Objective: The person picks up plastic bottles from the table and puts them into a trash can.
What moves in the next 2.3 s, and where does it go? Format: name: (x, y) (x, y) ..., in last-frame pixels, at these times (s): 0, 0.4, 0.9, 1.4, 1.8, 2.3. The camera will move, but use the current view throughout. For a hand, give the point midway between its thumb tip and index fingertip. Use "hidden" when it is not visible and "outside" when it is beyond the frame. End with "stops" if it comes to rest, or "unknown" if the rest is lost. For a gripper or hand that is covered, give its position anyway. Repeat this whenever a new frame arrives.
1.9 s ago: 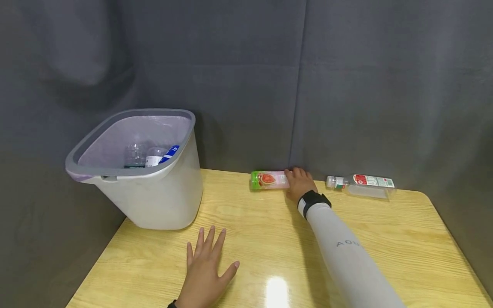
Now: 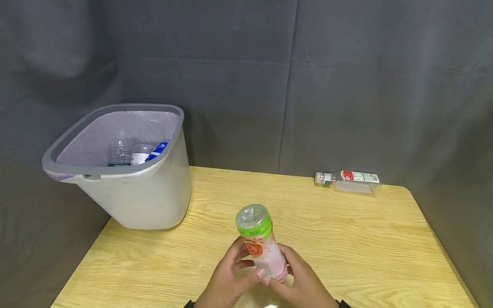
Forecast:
pink and green juice bottle: (263, 246) (257, 250) (257, 250) (237, 227) (149, 162) (73, 91)
left hand: (258, 243) (260, 246) (260, 246) (241, 224) (173, 165) (96, 101)
right hand: (267, 253) (260, 260) (260, 261) (270, 253) (304, 244) (328, 244)

